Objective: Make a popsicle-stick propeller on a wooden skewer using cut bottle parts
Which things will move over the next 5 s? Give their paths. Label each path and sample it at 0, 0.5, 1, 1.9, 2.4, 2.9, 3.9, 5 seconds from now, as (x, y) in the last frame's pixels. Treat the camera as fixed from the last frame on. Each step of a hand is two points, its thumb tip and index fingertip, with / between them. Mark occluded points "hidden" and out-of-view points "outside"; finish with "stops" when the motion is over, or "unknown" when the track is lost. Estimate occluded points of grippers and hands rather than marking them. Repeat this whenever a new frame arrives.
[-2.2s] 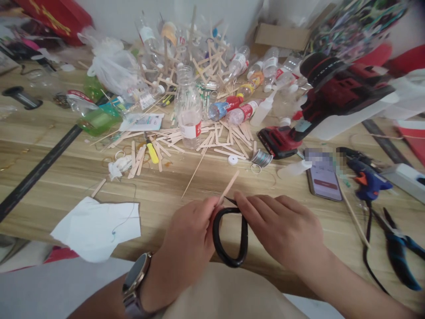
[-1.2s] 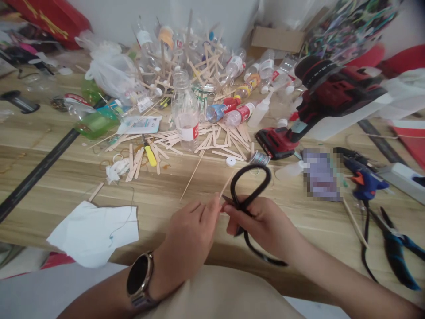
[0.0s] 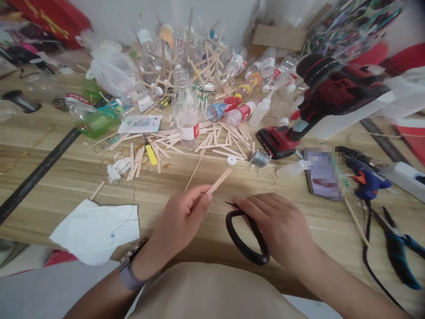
black scissors: (247, 222) (250, 210) (251, 209) (256, 213) (258, 214) (260, 215) (260, 213) (249, 217)
flat popsicle stick: (214, 187) (219, 194) (220, 195) (223, 203) (224, 211) (227, 210) (227, 205) (223, 200)
left hand: (208, 193)/(214, 189) (216, 203)/(224, 204) (218, 206)/(229, 201) (223, 212)/(230, 215) (227, 215)/(227, 232) (229, 211)/(225, 234) (226, 218)/(236, 221) (217, 207)/(225, 200)
right hand: (245, 208)/(233, 205) (244, 197)/(241, 205) (244, 196)/(246, 209) (244, 200)/(250, 213) (242, 204)/(253, 212) (244, 205)/(256, 215) (247, 198)/(255, 214) (245, 205)/(243, 216)

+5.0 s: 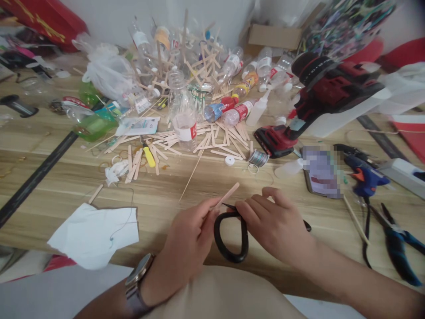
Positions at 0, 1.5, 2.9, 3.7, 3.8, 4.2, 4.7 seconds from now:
black scissors: (248, 217) (255, 212) (244, 201) (249, 211) (252, 212) (250, 217) (252, 224)
flat popsicle stick: (222, 201) (223, 206) (223, 198) (232, 202) (231, 204) (234, 208) (226, 203)
left hand: (216, 208)/(224, 201) (224, 216)/(231, 217) (220, 211)/(223, 206) (223, 215)/(228, 213) (223, 215)/(229, 216) (219, 212)/(232, 215) (224, 214)/(230, 216)
right hand: (244, 205)/(242, 216) (247, 199)/(250, 211) (223, 202)/(236, 214) (227, 204)/(234, 224) (227, 206)/(236, 223) (228, 208)/(248, 238) (236, 209)/(239, 219)

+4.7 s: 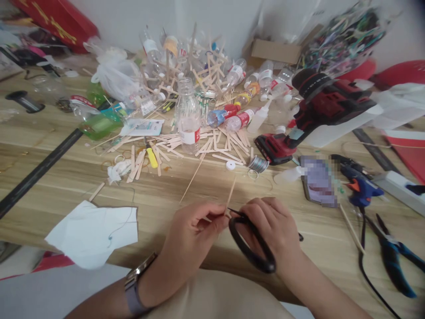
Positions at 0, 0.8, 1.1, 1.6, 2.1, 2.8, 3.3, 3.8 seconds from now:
black scissors: (252, 227) (254, 219) (248, 226) (249, 216) (239, 214) (246, 238) (265, 242) (253, 244)
flat popsicle stick: (227, 206) (230, 204) (228, 205) (227, 203) (220, 198) (209, 193) (219, 201) (225, 211)
left hand: (225, 216)/(231, 219) (225, 216)/(233, 213) (225, 217)/(234, 221) (224, 215)/(231, 210) (215, 210)/(224, 209) (207, 201)/(211, 204) (216, 204)/(211, 225) (218, 216)/(222, 225)
right hand: (237, 212)/(240, 222) (234, 210)/(240, 229) (240, 210)/(240, 219) (232, 208)/(236, 226) (222, 206)/(225, 226) (230, 213)/(228, 220) (243, 225)/(245, 236) (237, 220)/(238, 231)

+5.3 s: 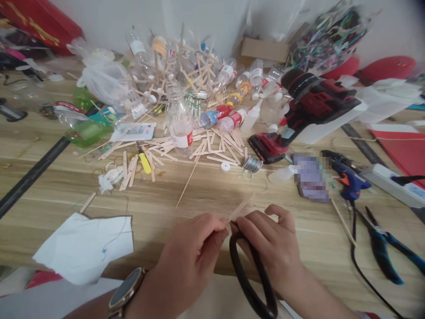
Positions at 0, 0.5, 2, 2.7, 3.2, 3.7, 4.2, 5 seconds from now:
black scissors: (249, 250) (250, 249) (258, 208) (269, 213) stops
flat popsicle stick: (232, 217) (231, 215) (214, 210) (222, 212) (213, 258) (218, 232) (224, 206) (231, 214)
thin wooden skewer: (189, 179) (189, 179) (189, 179) (189, 179) (197, 165) (196, 158) (156, 197) (184, 205)
white paper sheet: (86, 245) (86, 245) (86, 245) (86, 245) (86, 245) (86, 245) (86, 245) (117, 209)
left hand: (222, 229)/(227, 241) (223, 228)/(228, 240) (214, 206)/(209, 226) (215, 217)/(222, 217) (196, 177)/(192, 178) (192, 164)/(192, 170) (184, 196)/(183, 204) (166, 221)/(144, 200)
right hand: (237, 223)/(234, 236) (238, 221)/(236, 234) (251, 224)/(240, 206) (241, 234)/(229, 224) (220, 248)/(223, 255) (189, 205)/(189, 211) (230, 206)/(230, 219) (234, 216)/(234, 227)

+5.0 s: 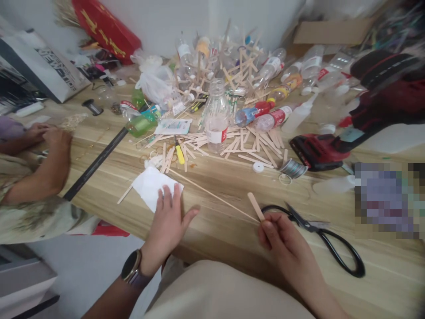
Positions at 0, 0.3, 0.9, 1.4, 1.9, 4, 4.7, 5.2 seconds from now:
flat popsicle stick: (261, 216) (264, 214) (265, 205) (258, 207) (259, 213) (335, 203) (265, 228) (257, 212)
thin wooden skewer: (214, 196) (222, 195) (252, 214) (250, 211) (248, 219) (242, 216) (218, 196) (218, 196)
left hand: (193, 209)/(177, 186) (198, 214)/(195, 212) (240, 221)/(247, 220) (240, 220)/(250, 215) (244, 219)/(254, 226) (226, 222)/(239, 224) (254, 221)/(257, 223) (255, 213)/(254, 222)
right hand: (265, 218)/(263, 230) (267, 219)/(265, 230) (269, 209)/(263, 215) (261, 215)/(256, 217) (261, 221)/(258, 222) (327, 209)/(331, 221) (265, 228)/(264, 240) (331, 245)/(318, 226)

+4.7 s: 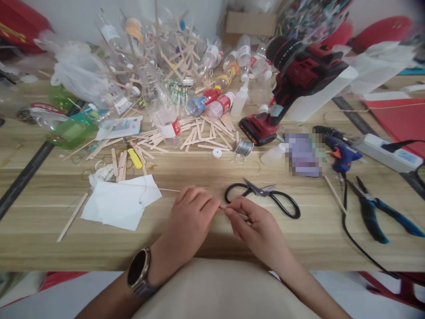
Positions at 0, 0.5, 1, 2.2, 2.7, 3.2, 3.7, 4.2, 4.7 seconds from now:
black scissors: (262, 193) (260, 192) hidden (241, 219) (247, 227) (254, 222) (250, 230) (256, 236) (257, 231)
flat popsicle stick: (226, 208) (219, 196) (216, 196) (220, 201) (225, 202) (231, 205) (226, 206) stops
left hand: (216, 205)/(220, 205) (217, 197)/(219, 205) (215, 191)/(220, 203) (221, 200)/(214, 215) (224, 203)/(221, 216) (222, 212)/(225, 222) (229, 202)/(217, 220) (231, 209)/(220, 224) (226, 206)/(223, 226)
right hand: (226, 208)/(228, 219) (278, 202)/(268, 189) unknown

